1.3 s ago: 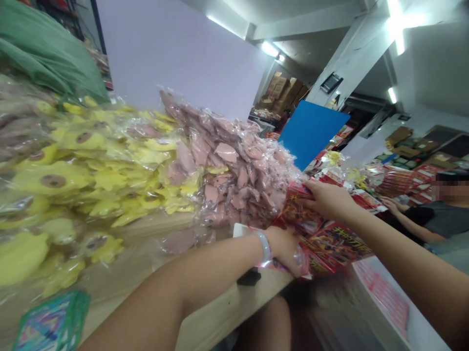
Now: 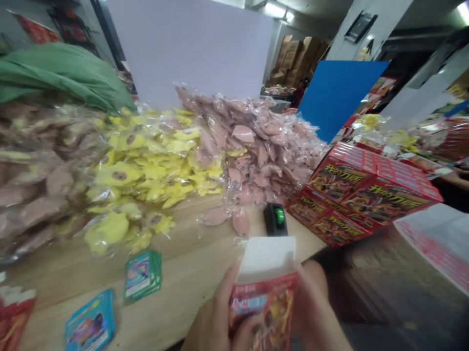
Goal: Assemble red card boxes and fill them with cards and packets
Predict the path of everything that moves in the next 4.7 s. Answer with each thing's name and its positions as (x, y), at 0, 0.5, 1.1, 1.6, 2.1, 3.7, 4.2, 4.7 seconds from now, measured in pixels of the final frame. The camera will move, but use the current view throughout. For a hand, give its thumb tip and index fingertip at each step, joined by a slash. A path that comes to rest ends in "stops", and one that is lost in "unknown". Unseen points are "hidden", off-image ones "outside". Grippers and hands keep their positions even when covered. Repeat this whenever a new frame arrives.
red printed card box: (264, 312) (237, 318) (249, 324) (254, 335) (221, 233) hidden hidden hidden
left hand: (247, 308)/(232, 263) (222, 283)/(224, 266) (229, 299)/(225, 269) (230, 308)/(218, 270) (212, 252)/(217, 229) outside outside outside
right hand: (289, 263)/(261, 259) (249, 271)/(237, 255) (242, 276)/(227, 275) (244, 288)/(230, 285) (290, 234)/(292, 233) (74, 310)/(74, 298) unknown

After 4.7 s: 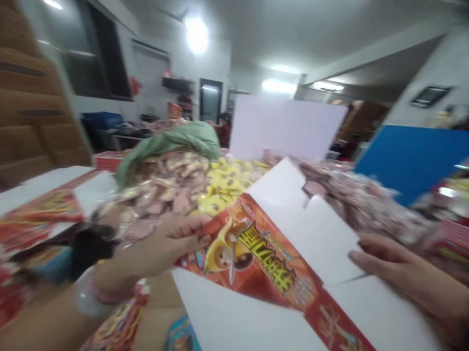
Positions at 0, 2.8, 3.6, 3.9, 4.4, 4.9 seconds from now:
left hand: (206, 237)/(221, 232) outside outside outside outside outside

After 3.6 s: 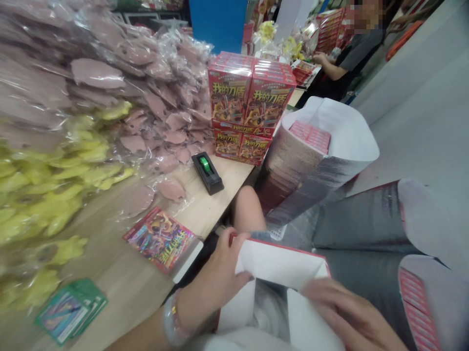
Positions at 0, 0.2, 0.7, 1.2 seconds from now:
left hand: (246, 273)/(250, 237) (248, 269)/(250, 235) (246, 251)/(252, 239) (243, 258)/(250, 246)

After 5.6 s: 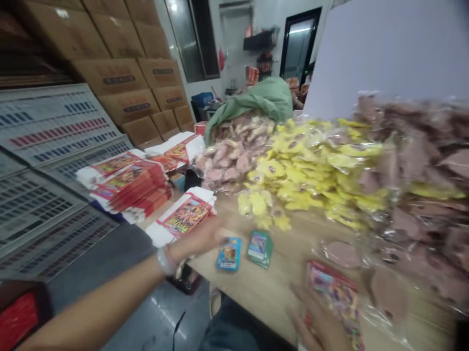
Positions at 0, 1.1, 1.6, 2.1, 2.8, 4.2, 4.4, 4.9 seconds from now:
red printed card box: (335, 302) (335, 302) (344, 337) (338, 265) (362, 292) outside outside outside
picture cards: hidden (311, 274) (390, 288) (447, 326) hidden hidden hidden hidden
pink toy packet: (388, 291) (388, 291) (433, 309) outside outside hidden hidden hidden
left hand: (233, 244)/(235, 226) (287, 257)/(298, 265) (314, 329)/outside (334, 299)/(363, 257) (366, 329)/(413, 294) outside outside outside
right hand: (280, 296)/(274, 275) (329, 288)/(321, 284) (385, 311)/(378, 282) outside outside outside outside outside

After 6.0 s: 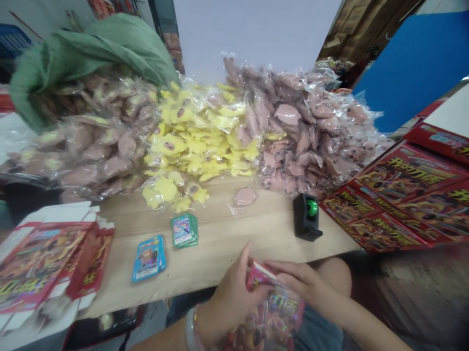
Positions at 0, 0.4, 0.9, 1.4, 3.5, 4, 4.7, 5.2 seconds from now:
red printed card box: (270, 314) (273, 315) (274, 319) (264, 312) hidden (305, 205) outside outside
red printed card box: (35, 263) (35, 263) (35, 263) (35, 263) (30, 275) (177, 242) outside (412, 205)
left hand: (266, 287)/(251, 243) (270, 315)/(259, 249) (272, 316)/(266, 253) (268, 291)/(276, 264) (79, 240)/(31, 233) unknown
right hand: (276, 278)/(262, 268) (273, 274)/(258, 270) (277, 279)/(267, 286) (294, 284)/(281, 271) unknown

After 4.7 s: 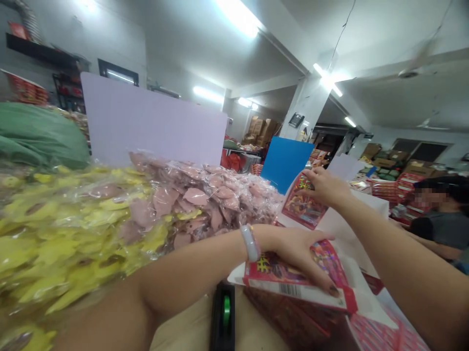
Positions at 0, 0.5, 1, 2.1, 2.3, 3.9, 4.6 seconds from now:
red printed card box: (297, 273) outside outside hidden hidden outside outside
left hand: (336, 296)/(334, 233) outside/(214, 258) unknown

